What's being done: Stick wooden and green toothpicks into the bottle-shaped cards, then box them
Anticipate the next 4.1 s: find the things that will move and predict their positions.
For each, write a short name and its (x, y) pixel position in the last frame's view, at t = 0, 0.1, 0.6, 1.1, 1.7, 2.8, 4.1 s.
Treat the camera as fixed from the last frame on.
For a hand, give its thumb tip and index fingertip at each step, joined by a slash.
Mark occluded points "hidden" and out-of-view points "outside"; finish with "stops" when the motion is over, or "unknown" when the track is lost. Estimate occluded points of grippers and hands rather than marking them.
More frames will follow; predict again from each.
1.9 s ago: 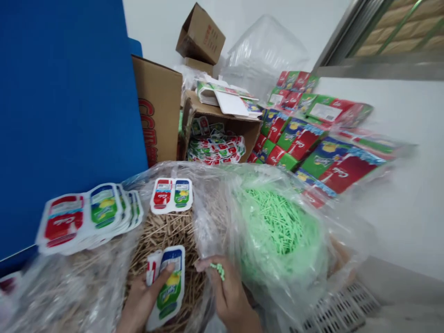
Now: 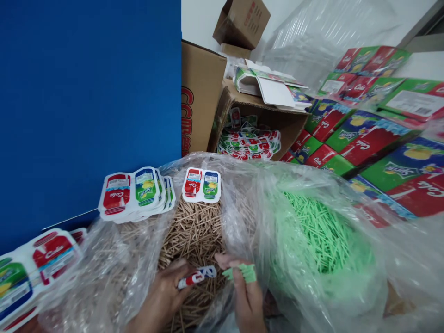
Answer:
red and green bottle-shaped card pouch: (198, 277) (199, 278) (198, 275) (198, 276) (192, 294) (198, 293) (144, 243)
bunch of green toothpicks: (240, 273) (241, 266) (238, 256) (235, 260) (238, 261) (223, 258) hidden
left hand: (196, 276)/(196, 283) (198, 276)/(199, 284) (197, 273)/(193, 284) (202, 282)/(205, 269) (197, 275)/(198, 282) (209, 289)/(205, 286) (126, 242)/(137, 236)
right hand: (235, 270)/(225, 263) (238, 261)/(225, 255) (235, 249)/(224, 251) (229, 253)/(218, 252) (233, 253)/(223, 253) (216, 256)/(206, 257) (158, 236)/(156, 231)

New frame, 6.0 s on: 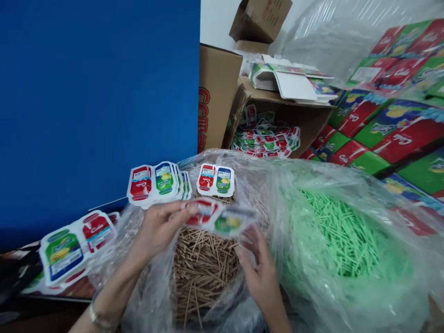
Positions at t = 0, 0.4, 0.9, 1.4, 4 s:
red and green bottle-shaped card pouch: (216, 217) (194, 260) (176, 249) (173, 255) (227, 310)
left hand: (197, 206)/(199, 217) (187, 255)/(186, 257) (169, 243)/(169, 245) (164, 248)/(167, 247) (217, 305)/(228, 306)
right hand: (240, 247)/(248, 223) (229, 269)/(216, 259) (225, 265)/(210, 255) (230, 264)/(214, 255) (221, 233)/(209, 241)

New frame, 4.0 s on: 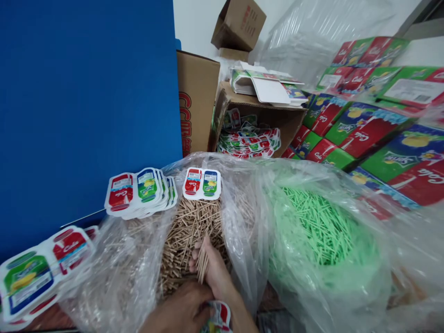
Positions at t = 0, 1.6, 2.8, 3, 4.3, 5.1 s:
red and green bottle-shaped card pouch: (216, 317) (199, 277) (183, 257) (185, 261) (208, 285) (208, 296)
bunch of wooden toothpicks: (203, 262) hidden (223, 257) (223, 259) (216, 240) (210, 242)
left hand: (205, 313)/(217, 313) (195, 261)/(199, 272) (186, 252)/(176, 248) (185, 249)/(180, 251) (208, 271)/(206, 269) (208, 282)/(205, 279)
right hand: (207, 238)/(196, 247) (201, 243)/(197, 249) (220, 258)/(210, 261) (220, 261)/(210, 262) (212, 233)/(205, 239) (205, 234)/(193, 245)

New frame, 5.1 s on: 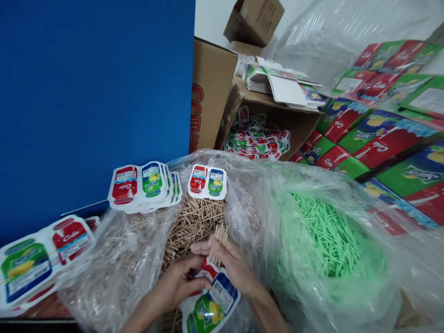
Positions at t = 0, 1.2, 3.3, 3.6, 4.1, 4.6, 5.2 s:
red and green bottle-shaped card pouch: (211, 298) (205, 261) hidden hidden hidden (266, 255) (330, 232)
left hand: (211, 283)/(208, 281) (190, 243)/(200, 242) unknown
right hand: (213, 236)/(199, 245) (215, 261)/(211, 241) (294, 232)/(303, 242) (295, 230)/(297, 238) (294, 228)/(292, 234) (327, 228)/(317, 230) (317, 237)/(302, 222)

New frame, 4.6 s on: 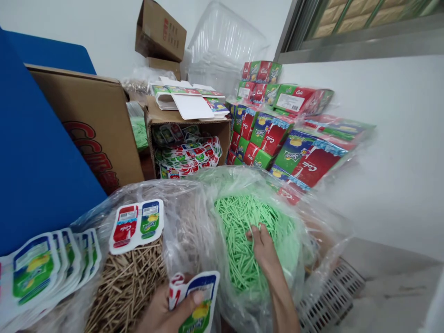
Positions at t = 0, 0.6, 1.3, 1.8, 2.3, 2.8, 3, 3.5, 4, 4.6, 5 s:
red and green bottle-shaped card pouch: (194, 302) (247, 238) (239, 275) outside (143, 328) (147, 323) outside (151, 331) (152, 332) outside outside
bunch of green toothpicks: (255, 231) (253, 230) (249, 228) (207, 284) (254, 246) (228, 269) (203, 287) (180, 292) hidden hidden hidden
left hand: (205, 279)/(204, 278) (259, 231)/(263, 227) (251, 273)/(238, 276) (151, 302)/(147, 309) unknown
right hand: (255, 226)/(250, 230) (248, 239)/(237, 229) (249, 228)/(245, 227) (206, 293)/(193, 288) (251, 242)/(250, 247) (223, 275)/(216, 278) (198, 291)/(188, 298) (174, 286)/(169, 288) unknown

